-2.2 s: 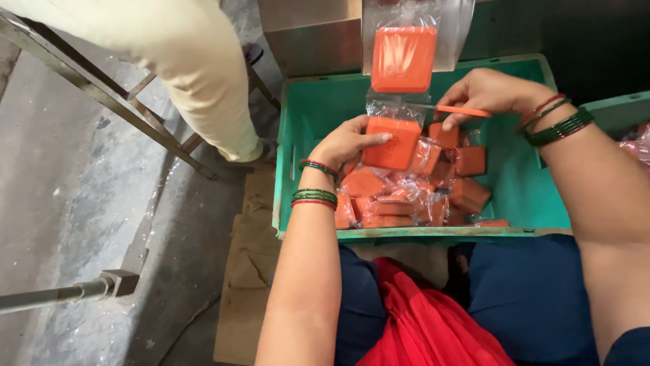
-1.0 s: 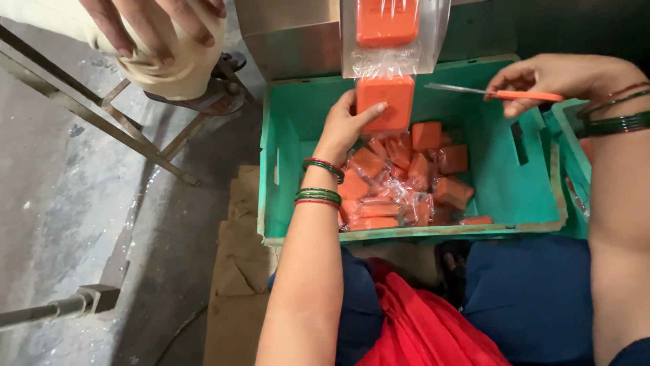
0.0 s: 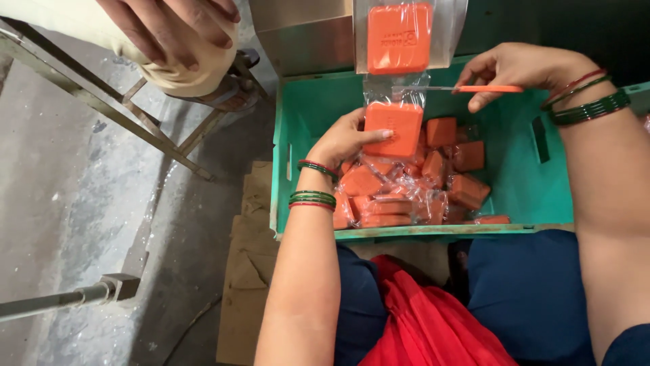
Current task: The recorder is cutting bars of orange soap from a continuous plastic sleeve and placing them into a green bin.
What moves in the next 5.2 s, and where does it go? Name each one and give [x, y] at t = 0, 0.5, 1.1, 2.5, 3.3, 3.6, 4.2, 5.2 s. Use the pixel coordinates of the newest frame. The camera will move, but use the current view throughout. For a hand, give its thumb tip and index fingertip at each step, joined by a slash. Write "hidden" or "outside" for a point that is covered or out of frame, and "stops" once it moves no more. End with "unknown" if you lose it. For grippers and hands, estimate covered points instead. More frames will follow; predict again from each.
orange-handled scissors: [459, 88] [438, 96] [436, 106] [467, 91] [457, 95] [436, 101] [425, 121] [494, 94]
wrapped orange soap bar: [392, 129] [391, 135] [384, 155] [413, 176] [413, 176] [413, 176] hidden hidden
wrapped orange soap bar: [399, 38] [399, 38] [399, 38] [400, 122] [391, 134] [391, 140] [390, 189] [407, 178]
wrapped orange soap bar: hidden hidden [397, 56] [397, 56] [397, 56] [397, 56] [397, 56] [396, 116]
left hand: [389, 134]/[387, 114] [389, 141]/[387, 123] [384, 166]/[377, 144] [388, 131]/[388, 117] [384, 143]/[383, 129] [385, 147]/[383, 131] [376, 184]/[378, 168] [385, 106]/[385, 96]
right hand: [473, 114]/[457, 92] [449, 118]/[440, 100] [446, 129]/[442, 106] [479, 117]/[465, 96] [467, 122]/[461, 105] [449, 125]/[442, 104] [435, 142]/[435, 130] [498, 120]/[487, 104]

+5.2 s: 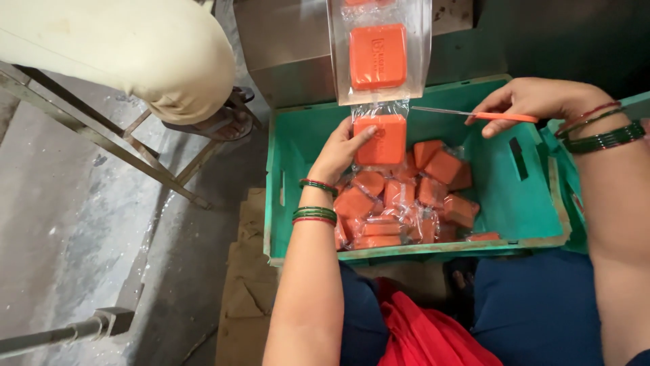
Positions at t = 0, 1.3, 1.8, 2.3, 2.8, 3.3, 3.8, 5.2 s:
orange-handled scissors: [476, 115] [405, 126] [409, 132] [486, 128] [518, 107] [502, 112] [455, 122] [404, 151]
wrapped orange soap bar: [380, 139] [372, 165] [378, 172] [397, 177] hidden hidden hidden hidden
wrapped orange soap bar: [378, 56] [378, 56] [378, 56] [378, 56] [408, 123] [398, 127] [405, 141] [391, 199]
left hand: [374, 129]/[374, 119] [371, 156]/[371, 147] [378, 167]/[373, 154] [390, 136]/[362, 106] [392, 122]/[382, 112] [394, 132]/[388, 116] [400, 149]/[405, 134] [389, 192]/[389, 183]
right hand: [481, 139]/[471, 124] [414, 148]/[414, 135] [417, 152]/[414, 138] [497, 159]/[487, 143] [529, 142]/[503, 123] [511, 137]/[497, 120] [468, 146]/[453, 130] [414, 167]/[412, 153]

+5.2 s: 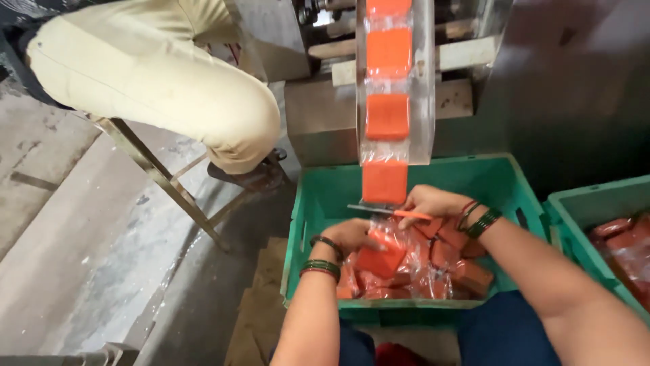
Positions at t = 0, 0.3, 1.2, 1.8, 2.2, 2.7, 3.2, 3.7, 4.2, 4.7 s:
orange-handled scissors: [395, 212] [427, 212] [454, 184] [423, 190] [406, 199] [431, 210] [462, 173] [428, 166] [415, 164] [407, 168]
wrapped orange soap bar: [384, 182] [384, 182] [373, 183] [373, 200] [372, 210] hidden hidden hidden hidden hidden
wrapped orange soap bar: [387, 116] [387, 116] [387, 116] [387, 116] [387, 116] [387, 116] [342, 164] [340, 159] [336, 163] [351, 189]
left hand: [380, 249]/[381, 241] [372, 266]/[361, 246] [378, 194]/[361, 162] [374, 205]/[375, 189] [373, 214]/[374, 198] [373, 218]/[353, 183] [376, 180]/[367, 166] [374, 185]/[369, 168] [374, 185]/[374, 171] [384, 208]/[384, 193]
right hand: [403, 228]/[403, 216] [435, 232]/[439, 219] [459, 213]/[457, 181] [431, 211]/[428, 187] [414, 216]/[413, 195] [440, 233]/[432, 208] [467, 200]/[466, 169] [433, 187]/[432, 166] [421, 182]/[418, 168] [412, 186]/[411, 175]

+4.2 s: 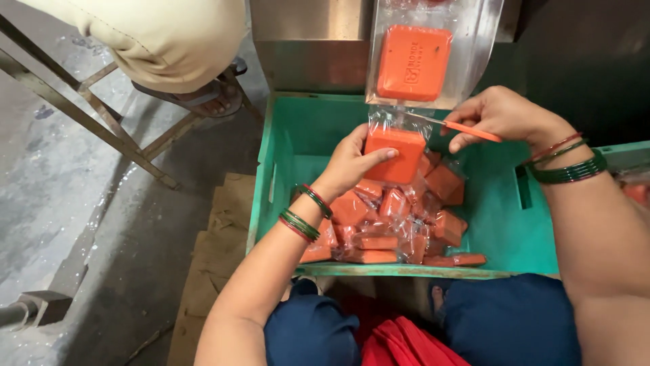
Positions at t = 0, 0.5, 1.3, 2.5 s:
orange-handled scissors: [447, 124] [441, 131] [503, 210] [435, 217]
wrapped orange soap bar: [393, 156] [401, 189] hidden hidden
left hand: [393, 152]/[390, 129] [399, 179]/[397, 157] outside [473, 269]/[460, 225]
right hand: [454, 151]/[447, 128] [448, 158]/[443, 139] [478, 230]/[481, 208] [424, 248]/[423, 202]

